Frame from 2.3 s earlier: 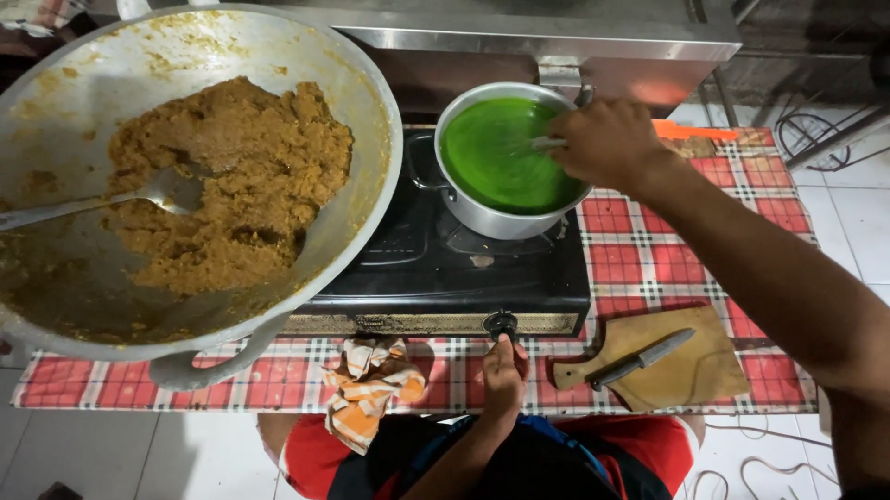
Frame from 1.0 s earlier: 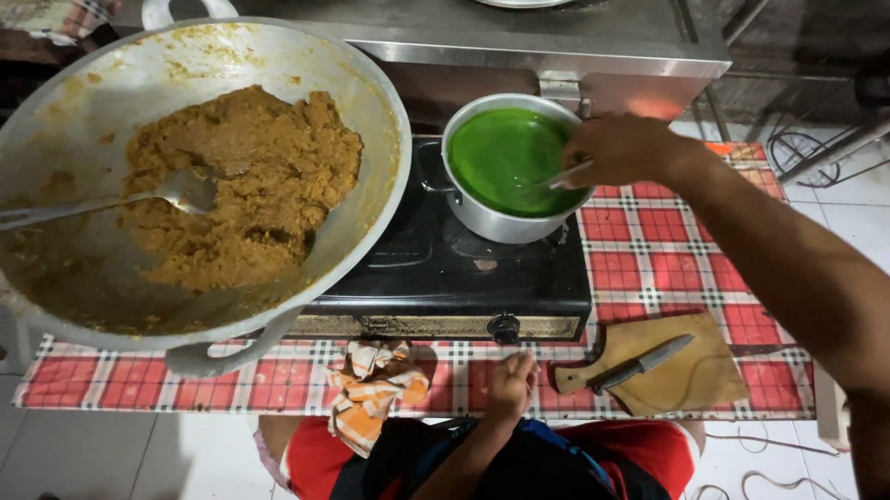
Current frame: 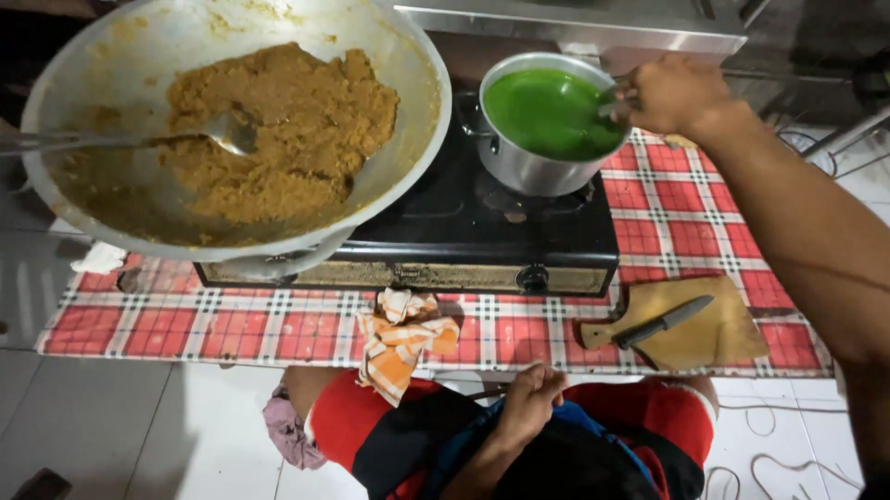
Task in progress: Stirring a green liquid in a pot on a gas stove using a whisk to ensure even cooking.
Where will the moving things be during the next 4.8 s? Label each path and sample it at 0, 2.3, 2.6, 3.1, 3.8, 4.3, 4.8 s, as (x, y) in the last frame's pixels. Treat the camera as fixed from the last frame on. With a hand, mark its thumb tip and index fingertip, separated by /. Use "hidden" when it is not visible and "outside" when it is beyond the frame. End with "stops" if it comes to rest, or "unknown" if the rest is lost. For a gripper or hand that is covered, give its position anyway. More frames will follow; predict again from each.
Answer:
metal whisk: (609, 106) (614, 134) (610, 130) (618, 120) (612, 129) (592, 123) (621, 128)
left hand: (566, 373)/(558, 394) (545, 308)/(547, 340) (535, 297)/(546, 310) (533, 293)/(552, 307) (529, 299)/(551, 312) (576, 325)/(578, 347) (523, 327)/(527, 333)
right hand: (609, 120)/(624, 106) (618, 141)/(623, 138) (621, 139)/(625, 123) (629, 127)/(633, 118) (628, 138)/(627, 119) (600, 136)/(606, 121) (623, 132)/(624, 123)

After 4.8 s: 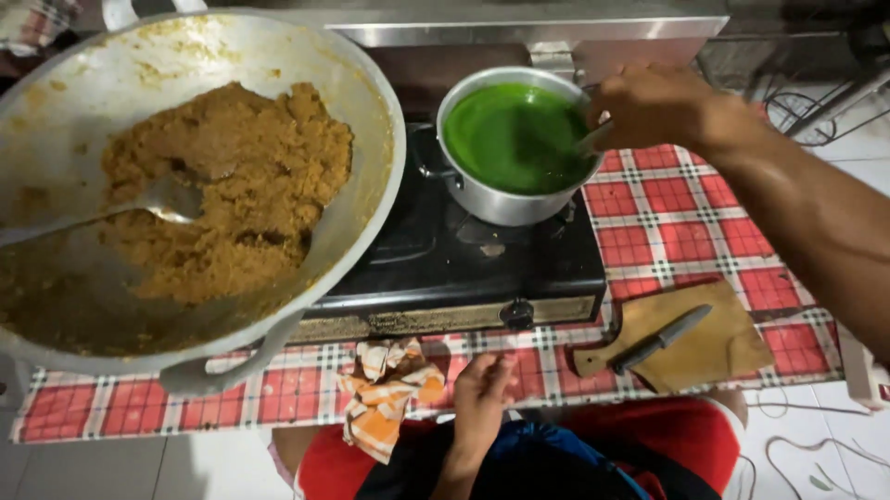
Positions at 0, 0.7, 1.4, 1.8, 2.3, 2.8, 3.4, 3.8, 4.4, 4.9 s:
metal whisk: (590, 142) (517, 139) (520, 134) (523, 141) (560, 108) (605, 56) (572, 106) (617, 68) (633, 66) (613, 84)
left hand: (508, 359)/(514, 362) (509, 359)/(515, 371) (519, 373)/(522, 381) (531, 378)/(532, 385) (539, 378)/(540, 385) (535, 377)/(537, 383) (527, 375)/(528, 385) (530, 369)/(533, 377) stops
right hand: (592, 147)/(594, 134) (531, 146)/(530, 122) (516, 136)/(518, 125) (516, 153)/(515, 145) (568, 113)/(566, 97) (632, 39)/(641, 27) (599, 100)/(599, 85) (638, 60)/(651, 45) (648, 61)/(655, 44) (635, 80)/(639, 67)

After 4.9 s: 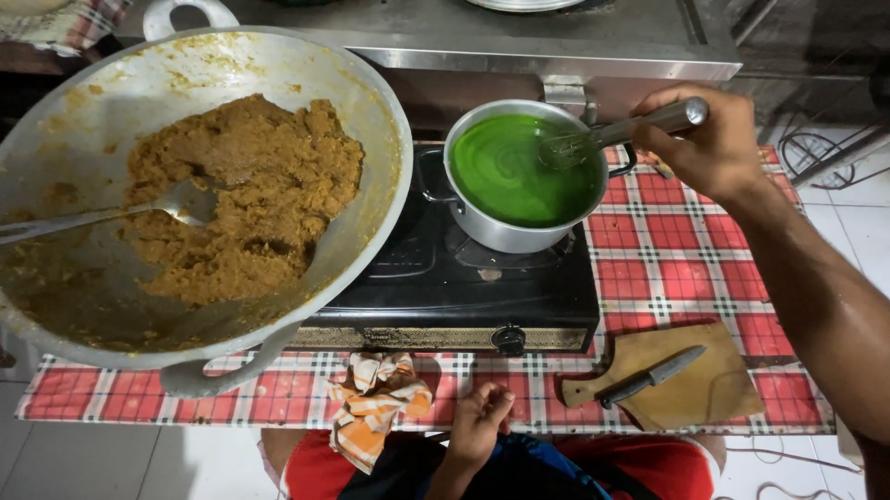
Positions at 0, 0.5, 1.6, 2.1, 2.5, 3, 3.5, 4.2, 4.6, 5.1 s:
metal whisk: (612, 133) (578, 124) (576, 116) (547, 157) (582, 126) (538, 166) (540, 141) (541, 137) (557, 155) (527, 151)
left hand: (511, 394)/(514, 400) (503, 391)/(505, 396) (502, 375)/(505, 385) (502, 378)/(504, 387) (503, 378)/(505, 388) (500, 380)/(502, 389) stops
right hand: (633, 131)/(638, 120) (588, 122)/(598, 104) (593, 112)/(598, 98) (550, 155)/(554, 147) (569, 128)/(575, 122) (536, 163)/(538, 159) (524, 148)/(529, 137) (522, 150)/(525, 134) (542, 154)/(551, 151) (516, 161)/(522, 151)

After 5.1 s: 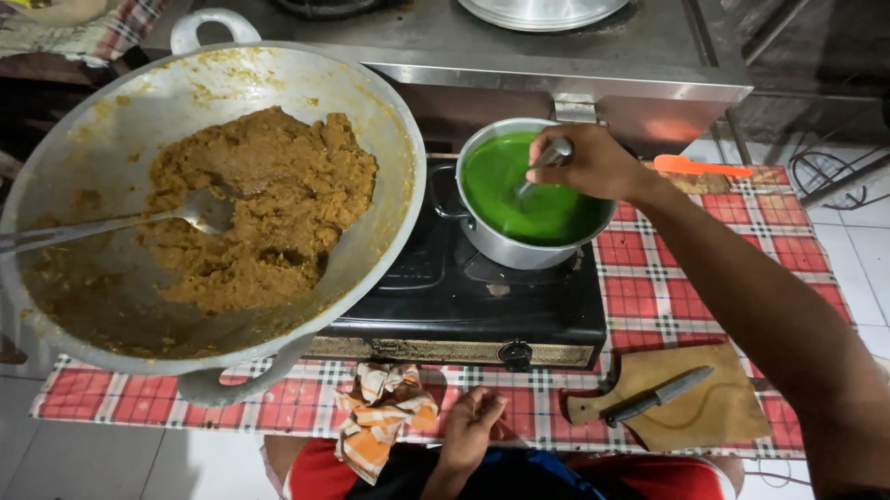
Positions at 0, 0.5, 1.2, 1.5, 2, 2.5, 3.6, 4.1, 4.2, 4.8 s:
metal whisk: (540, 169) (550, 153) (554, 156) (543, 185) (562, 169) (555, 177) (529, 184) (531, 203) (535, 201) (535, 184)
left hand: (503, 397)/(506, 402) (505, 396)/(508, 406) (514, 400)/(517, 405) (526, 334)/(527, 340) (569, 223)/(562, 157) (572, 190)/(548, 174) (529, 165)/(506, 157) (515, 190)/(507, 165) (515, 177)/(507, 174) (515, 186)/(505, 169)
right hand: (529, 178)/(535, 169) (534, 165)/(536, 149) (536, 165)/(543, 152) (523, 202)/(532, 188) (539, 188)/(550, 157) (554, 188)/(543, 162) (520, 199)/(525, 162) (522, 212)/(528, 161) (524, 211)/(533, 163) (588, 425)/(565, 437)

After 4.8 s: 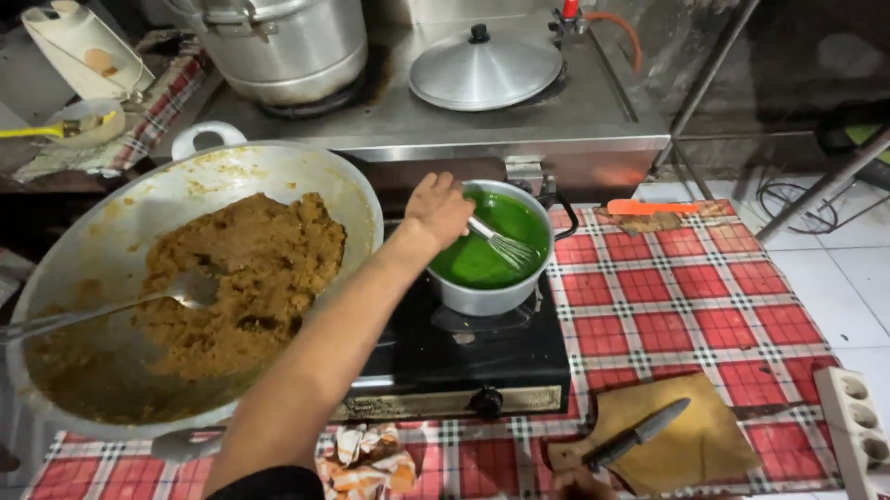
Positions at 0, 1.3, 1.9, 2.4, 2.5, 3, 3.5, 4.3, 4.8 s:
metal whisk: (487, 232) (453, 230) (471, 214) (490, 217) (491, 211) hidden hidden (498, 233) (456, 256)
left hand: (469, 235)/(459, 222) (458, 234)/(432, 218) (444, 235)/(450, 225) (478, 249)/(474, 250) (480, 237)/(473, 237) (460, 261)/(441, 257) (455, 216)/(456, 225) (487, 231)/(486, 236) (442, 265)/(427, 259)
right hand: (580, 466)/(558, 482) (590, 405)/(589, 409) (604, 407)/(607, 413) (587, 416)/(590, 413) (586, 421)/(586, 415) (574, 421)/(577, 417) (584, 432)/(586, 430) (574, 444)/(578, 444) (548, 444)/(550, 444)

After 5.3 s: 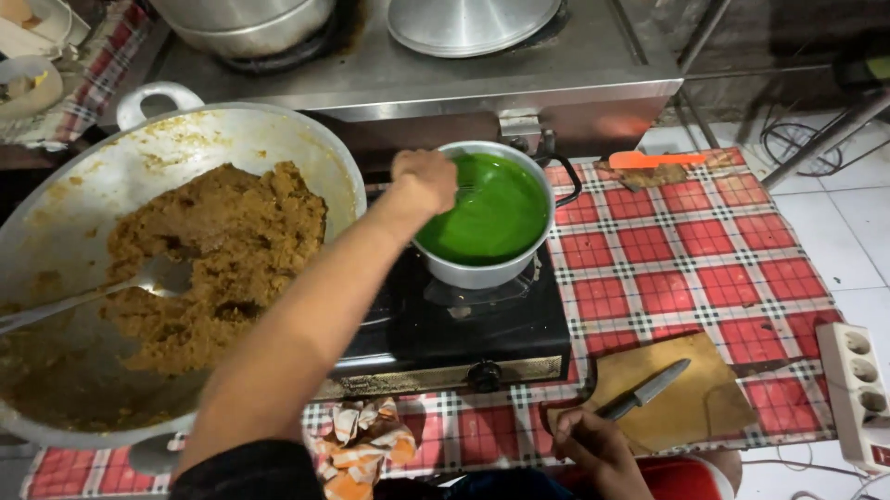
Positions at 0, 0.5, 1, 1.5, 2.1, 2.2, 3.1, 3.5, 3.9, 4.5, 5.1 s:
metal whisk: (458, 189) (472, 222) (445, 182) (444, 232) (440, 202) (440, 233) (469, 216) (482, 209) hidden hidden (483, 205)
left hand: (443, 192)/(432, 196) (453, 228)/(436, 240) (427, 181)/(419, 191) (442, 243)/(418, 229) (430, 211)/(416, 205) (436, 238)/(415, 219) (428, 241)/(409, 227) (465, 217)/(453, 225) (432, 239)/(422, 230) (446, 190)/(447, 195) (451, 211)/(453, 219)
right hand: (556, 434)/(560, 434) (526, 412)/(528, 417) (538, 424)/(544, 431) (526, 426)/(529, 430) (538, 433)/(545, 441) (534, 431)/(540, 438) (536, 430)/(541, 435) (551, 428)/(556, 432) (541, 419)/(548, 427) (555, 437)/(567, 436) (542, 427)/(550, 432)

